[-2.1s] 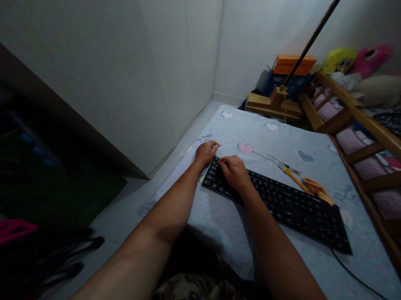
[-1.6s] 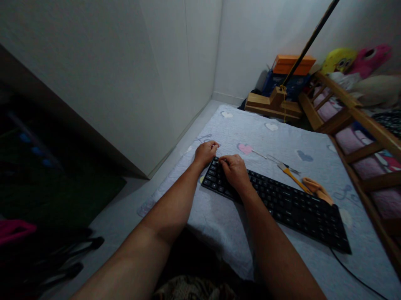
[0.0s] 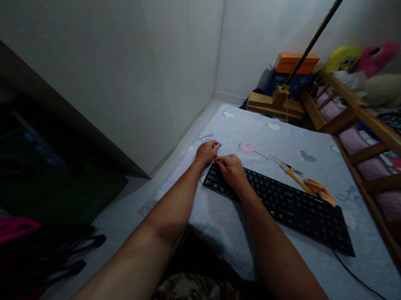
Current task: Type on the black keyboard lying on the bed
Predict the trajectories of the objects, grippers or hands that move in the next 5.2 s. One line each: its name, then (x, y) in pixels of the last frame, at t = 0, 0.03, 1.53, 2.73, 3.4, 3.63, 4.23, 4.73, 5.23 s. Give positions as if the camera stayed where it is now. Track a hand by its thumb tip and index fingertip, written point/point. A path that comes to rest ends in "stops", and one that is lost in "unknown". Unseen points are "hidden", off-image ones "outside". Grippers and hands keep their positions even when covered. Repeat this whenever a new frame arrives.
small white cotton swab: (215, 160) (215, 160) (216, 162) (217, 163) (212, 166) (213, 167) (217, 169) (219, 170) (221, 167)
right hand: (217, 162)/(212, 161) (217, 162)/(212, 161) (218, 163)/(214, 163) (218, 163)/(214, 163) (215, 166)/(211, 167) (217, 167)/(212, 168) (221, 168)/(216, 170) (223, 168)/(218, 170) (224, 166)/(220, 167)

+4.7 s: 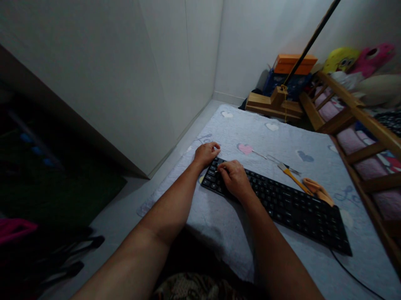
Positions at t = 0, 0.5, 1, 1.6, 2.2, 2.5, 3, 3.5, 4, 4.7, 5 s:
small white cotton swab: (217, 170) (219, 167) (218, 168) (219, 166) (223, 166) (222, 167) (223, 167) (225, 168) stops

